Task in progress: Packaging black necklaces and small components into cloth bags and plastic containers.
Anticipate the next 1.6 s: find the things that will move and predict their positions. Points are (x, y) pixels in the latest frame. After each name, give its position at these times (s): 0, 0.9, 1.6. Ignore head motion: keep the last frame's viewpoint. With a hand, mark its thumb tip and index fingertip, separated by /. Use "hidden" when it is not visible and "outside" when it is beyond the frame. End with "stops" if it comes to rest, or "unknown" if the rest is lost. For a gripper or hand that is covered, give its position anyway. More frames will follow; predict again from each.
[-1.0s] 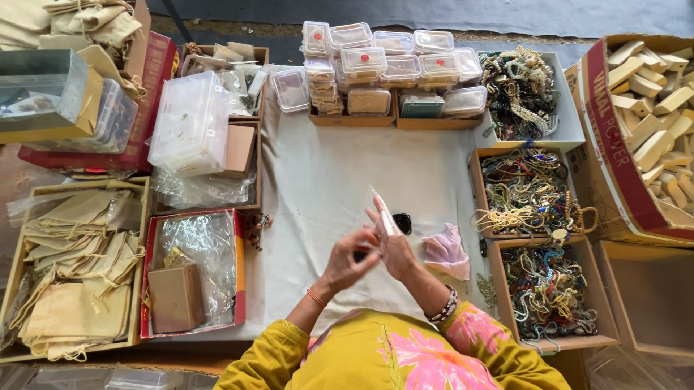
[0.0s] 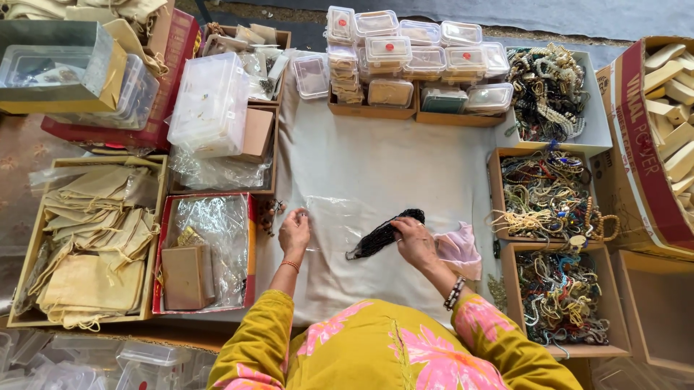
black beaded necklace bunch: (384, 234) (396, 245) (390, 250)
left hand: (306, 214)/(304, 209) (352, 235)/(347, 235) (343, 236)/(347, 229)
right hand: (395, 234)/(391, 222) (399, 253)/(409, 227) (399, 251)/(391, 245)

